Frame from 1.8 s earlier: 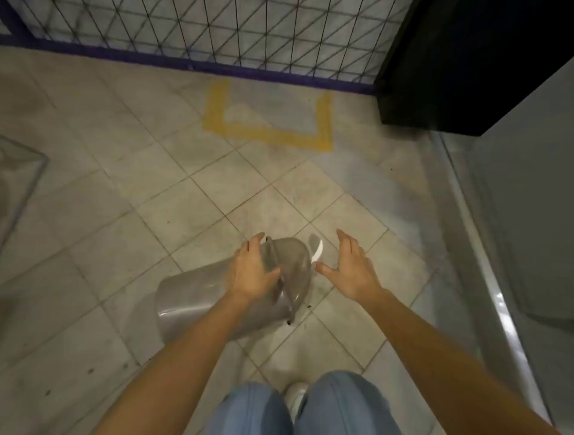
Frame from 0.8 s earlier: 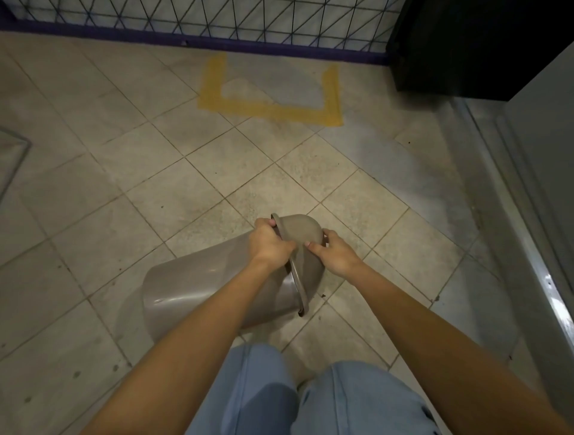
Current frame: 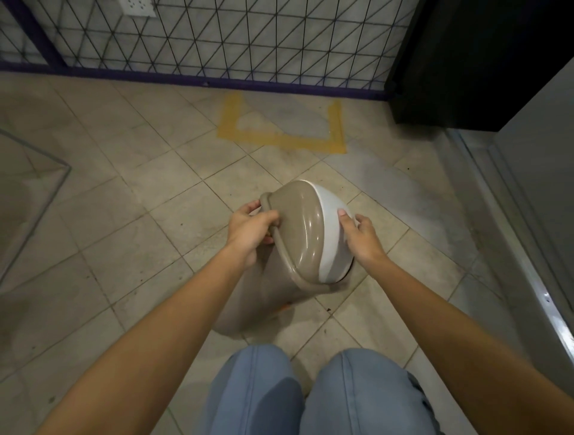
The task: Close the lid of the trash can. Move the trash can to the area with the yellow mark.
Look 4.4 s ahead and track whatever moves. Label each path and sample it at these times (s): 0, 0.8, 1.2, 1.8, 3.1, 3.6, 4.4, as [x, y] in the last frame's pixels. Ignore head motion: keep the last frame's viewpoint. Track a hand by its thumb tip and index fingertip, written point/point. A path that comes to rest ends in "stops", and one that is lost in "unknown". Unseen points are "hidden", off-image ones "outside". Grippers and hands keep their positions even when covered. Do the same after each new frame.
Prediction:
beige trash can with white swing lid: [285, 254] [281, 252] [291, 241] [291, 248] [286, 242] [285, 214] [291, 180]
left hand: [277, 222]/[266, 201] [248, 223]/[252, 203] [240, 225]/[247, 208] [236, 234]/[244, 219] [271, 288]/[242, 229] [263, 249]/[240, 200] [268, 214]/[259, 172]
right hand: [341, 209]/[356, 213] [335, 214]/[336, 234] [336, 210]/[342, 225] [332, 222]/[342, 229] [305, 294]/[338, 220] [305, 250]/[335, 196] [307, 216]/[329, 165]

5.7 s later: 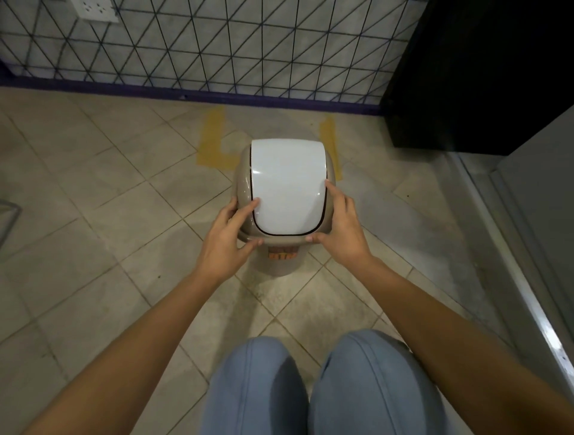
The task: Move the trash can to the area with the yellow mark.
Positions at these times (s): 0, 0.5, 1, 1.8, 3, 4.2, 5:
beige trash can with white swing lid: [285, 203] [290, 195] [286, 176] [275, 140] [276, 105] [278, 79] [282, 64]
left hand: [260, 240]/[254, 195] [273, 231]/[244, 182] [267, 209]/[239, 170] [256, 170]/[231, 137] [257, 132]/[238, 86] [261, 104]/[250, 60] [265, 88]/[254, 46]
right hand: [305, 240]/[330, 179] [303, 239]/[335, 182] [296, 214]/[327, 168] [285, 176]/[314, 137] [287, 137]/[314, 89] [287, 107]/[310, 60] [291, 94]/[312, 51]

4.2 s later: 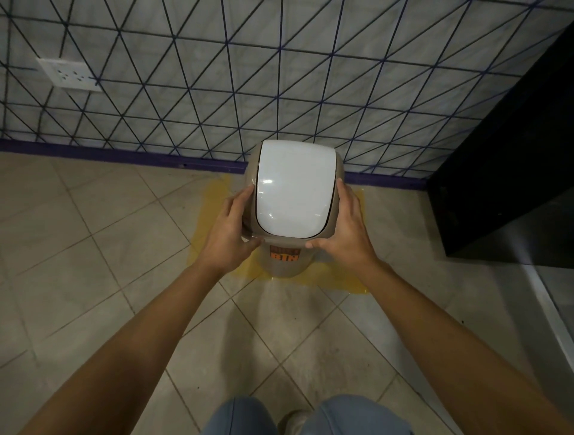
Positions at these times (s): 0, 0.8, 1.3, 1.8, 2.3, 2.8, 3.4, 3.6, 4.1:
beige trash can with white swing lid: [292, 204] [300, 175] [296, 167] [298, 148] [300, 141] stops
left hand: [265, 238]/[252, 182] [274, 208]/[260, 155] [276, 197]/[253, 161] [279, 173]/[253, 146] [279, 164]/[255, 139] [276, 165]/[252, 138] [276, 166]/[262, 122] [275, 167]/[260, 120] [272, 168]/[261, 112]
right hand: [302, 245]/[341, 178] [310, 217]/[343, 156] [308, 205]/[334, 160] [311, 182]/[336, 149] [314, 172]/[335, 140] [310, 172]/[332, 140] [307, 173]/[340, 129] [307, 173]/[340, 129] [307, 174]/[338, 120]

